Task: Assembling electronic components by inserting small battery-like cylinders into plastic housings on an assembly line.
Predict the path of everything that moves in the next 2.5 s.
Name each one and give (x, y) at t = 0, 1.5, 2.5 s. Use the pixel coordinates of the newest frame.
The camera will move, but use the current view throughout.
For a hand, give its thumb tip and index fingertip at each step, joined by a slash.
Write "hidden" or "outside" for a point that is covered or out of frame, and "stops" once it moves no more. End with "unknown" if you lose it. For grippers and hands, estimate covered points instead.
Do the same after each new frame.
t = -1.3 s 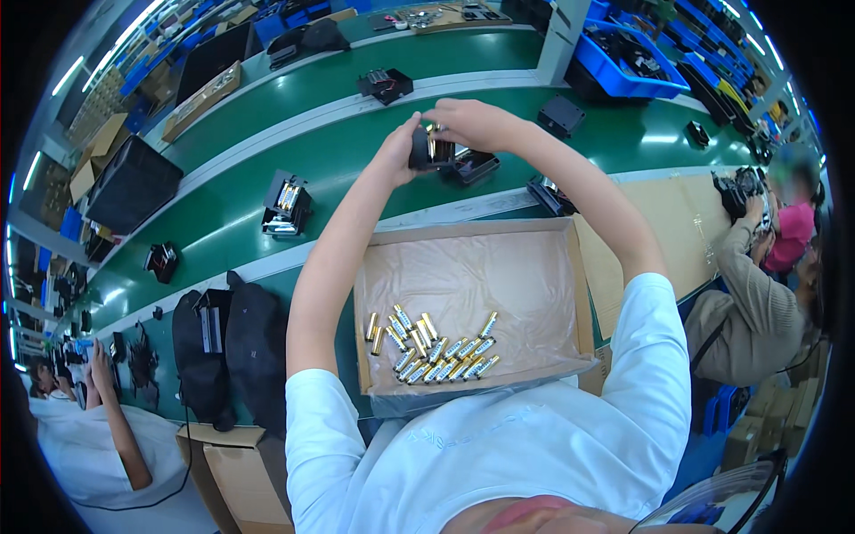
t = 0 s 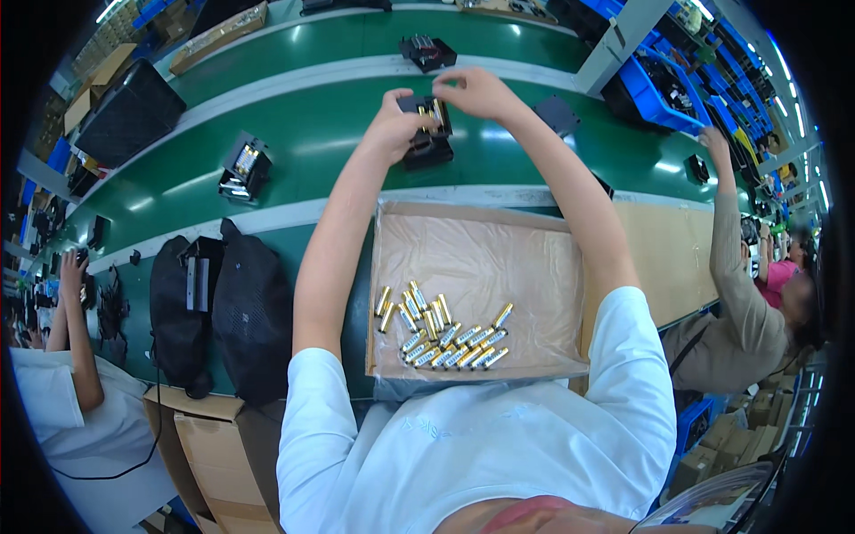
black plastic battery housing: (425, 120) (350, 136) (350, 136)
black plastic battery housing: (556, 117) (511, 117) (449, 110)
handful of gold and silver batteries: hidden (411, 297) (496, 153)
left hand: (433, 124)/(411, 94) (495, 127)/(502, 95) (425, 107)/(412, 99)
right hand: (443, 96)/(442, 92) (420, 312)/(420, 291) (493, 148)/(486, 148)

